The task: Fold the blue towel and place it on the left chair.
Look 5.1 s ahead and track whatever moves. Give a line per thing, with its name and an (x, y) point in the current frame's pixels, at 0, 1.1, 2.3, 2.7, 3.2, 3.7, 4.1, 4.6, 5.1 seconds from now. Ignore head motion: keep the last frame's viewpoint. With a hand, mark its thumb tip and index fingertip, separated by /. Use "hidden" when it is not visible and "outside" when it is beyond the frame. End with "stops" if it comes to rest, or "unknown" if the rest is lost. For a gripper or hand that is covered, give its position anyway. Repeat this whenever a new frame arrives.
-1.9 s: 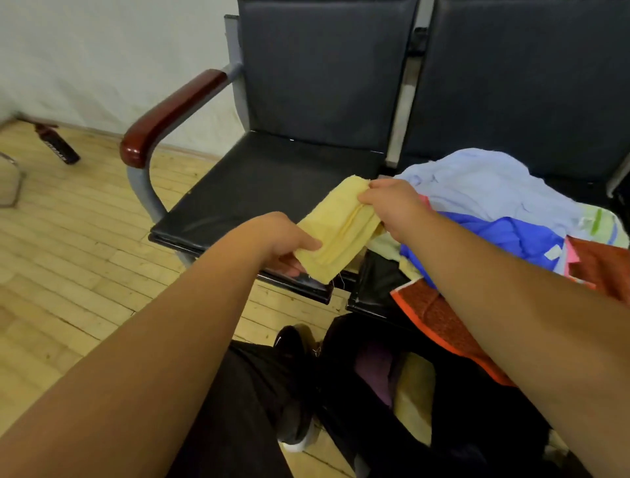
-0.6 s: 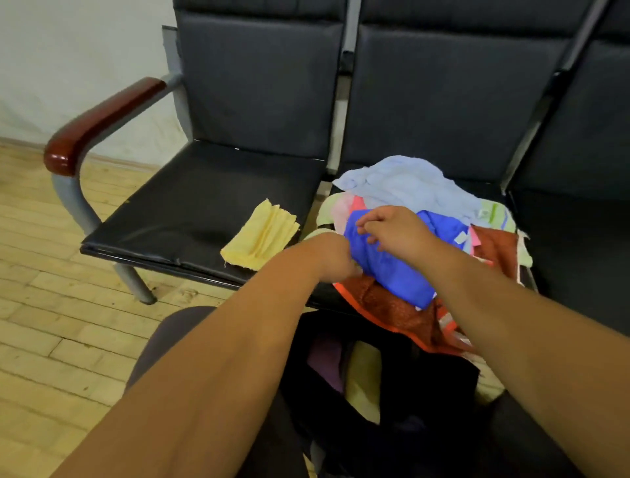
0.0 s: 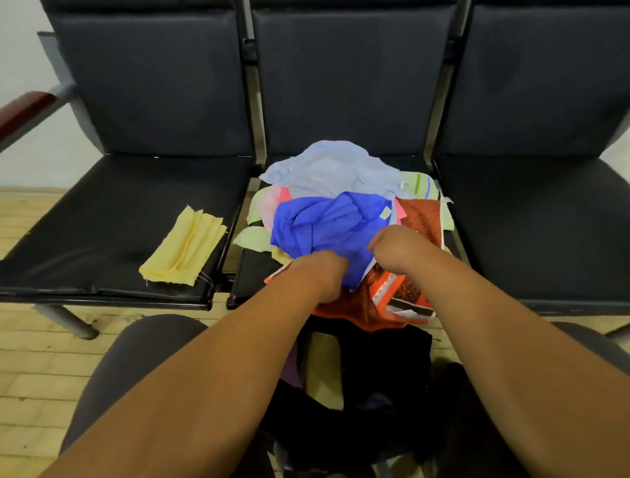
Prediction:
royal blue towel: (330, 232) (337, 250) (331, 193) (317, 211) (309, 211) (323, 259) (325, 262) (329, 271) (334, 264)
left hand: (334, 286)/(341, 270) (340, 167)/(340, 183) (209, 124)/(225, 155) (210, 134)/(229, 155) (207, 142)/(227, 156) (304, 154)/(317, 164) (268, 170)/(283, 178) (303, 154)/(318, 166) (330, 174)/(334, 175)
right hand: (382, 249)/(371, 247) (346, 243)/(342, 246) (417, 127)/(392, 151) (415, 135)/(408, 136) (409, 138)/(395, 134) (352, 168)/(338, 165) (368, 182)/(358, 188) (344, 183)/(337, 183) (336, 182)/(327, 176)

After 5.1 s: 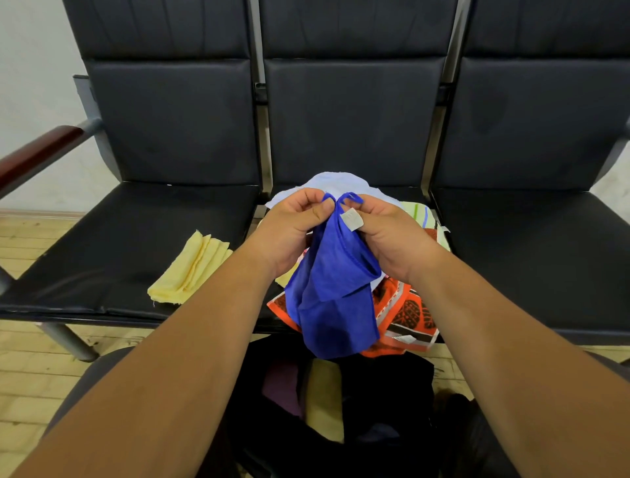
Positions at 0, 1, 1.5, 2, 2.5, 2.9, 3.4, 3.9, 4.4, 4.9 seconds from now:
royal blue towel: (333, 284) (335, 285) (342, 272) (327, 269) (320, 242) (324, 232) (324, 232) (324, 229) (317, 261) (342, 254)
left hand: (331, 204)/(335, 204) (344, 229)/(345, 222) (294, 236)/(312, 218) (280, 207)/(298, 219) (288, 190)/(279, 180) (303, 180)/(308, 172) (298, 179)/(297, 165) (292, 172)/(302, 173) (281, 191)/(289, 193) (323, 224)/(315, 203)
right hand: (337, 211)/(329, 206) (354, 202)/(351, 198) (368, 190)/(369, 192) (368, 193)/(370, 198) (373, 171)/(369, 175) (382, 163)/(369, 163) (375, 169)/(370, 173) (378, 164)/(368, 171) (347, 191)/(323, 211) (356, 205)/(363, 217)

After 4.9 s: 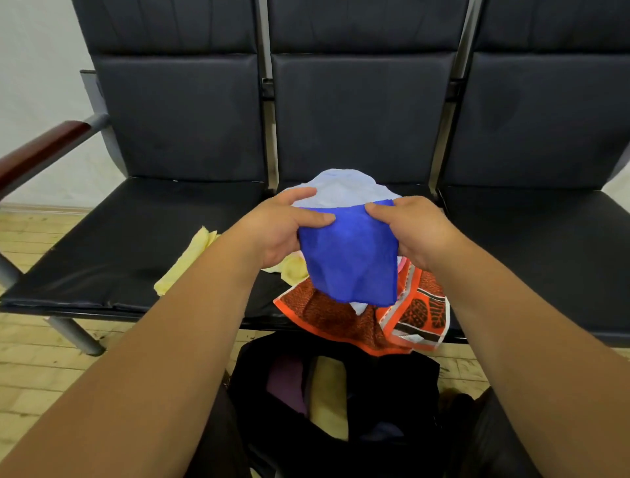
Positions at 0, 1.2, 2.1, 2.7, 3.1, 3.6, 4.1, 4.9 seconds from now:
royal blue towel: (350, 251) (335, 237) (333, 221) (310, 228) (252, 224) (168, 230) (147, 254) (147, 272)
left hand: (331, 221)/(323, 200) (311, 192)/(311, 209) (282, 215)/(299, 205) (284, 232)/(288, 227) (229, 230)/(231, 224) (143, 243)/(138, 239) (122, 271)/(123, 275) (222, 242)/(223, 248)
right hand: (365, 202)/(372, 214) (362, 195)/(362, 203) (387, 206)/(366, 198) (338, 214)/(334, 206) (288, 222)/(286, 224) (198, 214)/(197, 212) (164, 232)/(163, 230) (251, 207)/(240, 215)

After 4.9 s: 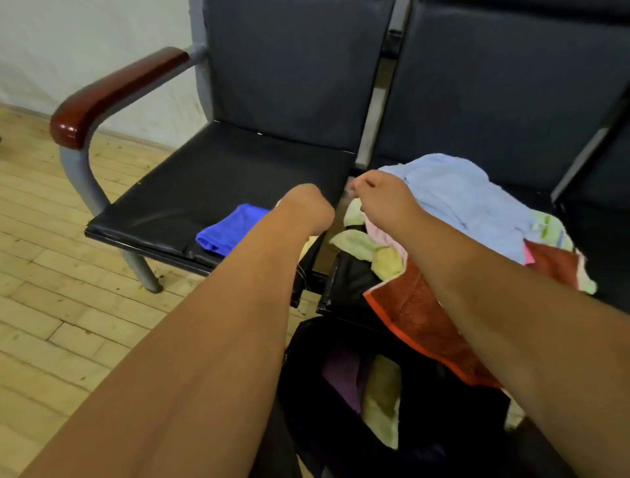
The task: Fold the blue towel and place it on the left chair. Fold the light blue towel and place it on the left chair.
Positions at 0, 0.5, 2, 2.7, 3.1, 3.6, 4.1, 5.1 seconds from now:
light blue towel with stripes: (463, 209) (463, 209) (467, 223) (457, 211) (453, 195) (456, 204) (519, 138) outside
left hand: (322, 217)/(319, 223) (448, 284)/(460, 285) (559, 198)/(542, 228) (542, 171)/(538, 197) (462, 123)/(469, 151) (438, 144)/(440, 153) outside unknown
right hand: (363, 184)/(347, 191) (499, 275)/(496, 278) (540, 245)/(520, 252) (533, 232)/(522, 230) (588, 220)/(570, 223) outside outside unknown

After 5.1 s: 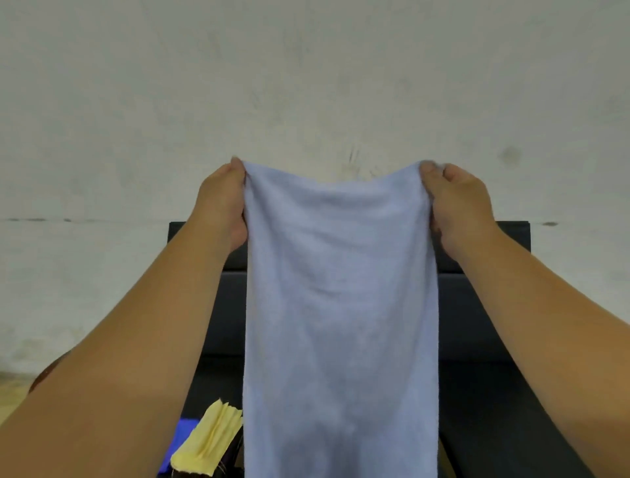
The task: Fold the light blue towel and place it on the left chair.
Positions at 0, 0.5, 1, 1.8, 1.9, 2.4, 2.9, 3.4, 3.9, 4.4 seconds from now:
light blue towel with stripes: (341, 325) (319, 359) (325, 378) (334, 390) (333, 389) (335, 388) (335, 391) (331, 373) (345, 378) (335, 390)
left hand: (245, 158)/(264, 169) (327, 219)/(341, 225) (336, 247)/(338, 249) (332, 269)/(336, 269) (332, 267)/(336, 267) (304, 301)/(320, 297) (311, 288)/(306, 280) (319, 246)/(303, 231) (307, 247)/(312, 246) (318, 265)/(330, 260)
right hand: (425, 163)/(435, 190) (343, 226)/(325, 228) (338, 253)/(325, 251) (337, 271)/(338, 265) (336, 272)/(338, 268) (353, 267)/(358, 269) (370, 267)/(376, 268) (374, 238)/(377, 242) (367, 245)/(358, 248) (388, 272)/(337, 293)

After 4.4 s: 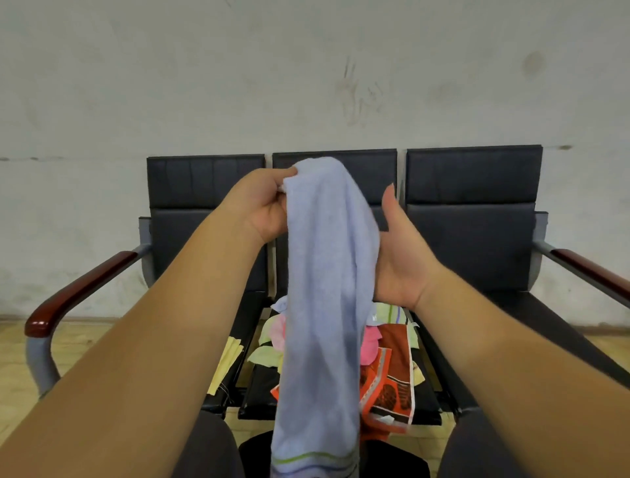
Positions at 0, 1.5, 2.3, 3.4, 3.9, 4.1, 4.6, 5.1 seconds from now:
light blue towel with stripes: (323, 315) (310, 426) (322, 425) outside (318, 414) (317, 402) (317, 399) (312, 399)
left hand: (303, 184)/(317, 178) (295, 382)/(305, 387) (294, 458)/(292, 447) outside (291, 389)/(294, 383) (288, 379)/(288, 366) (288, 355)/(282, 358) (278, 337)/(291, 345)
right hand: (384, 186)/(324, 214) (333, 391)/(330, 393) (341, 459)/(354, 445) outside (347, 408)/(353, 403) (351, 385)/(344, 381) (346, 351)/(342, 350) (347, 328)/(329, 340)

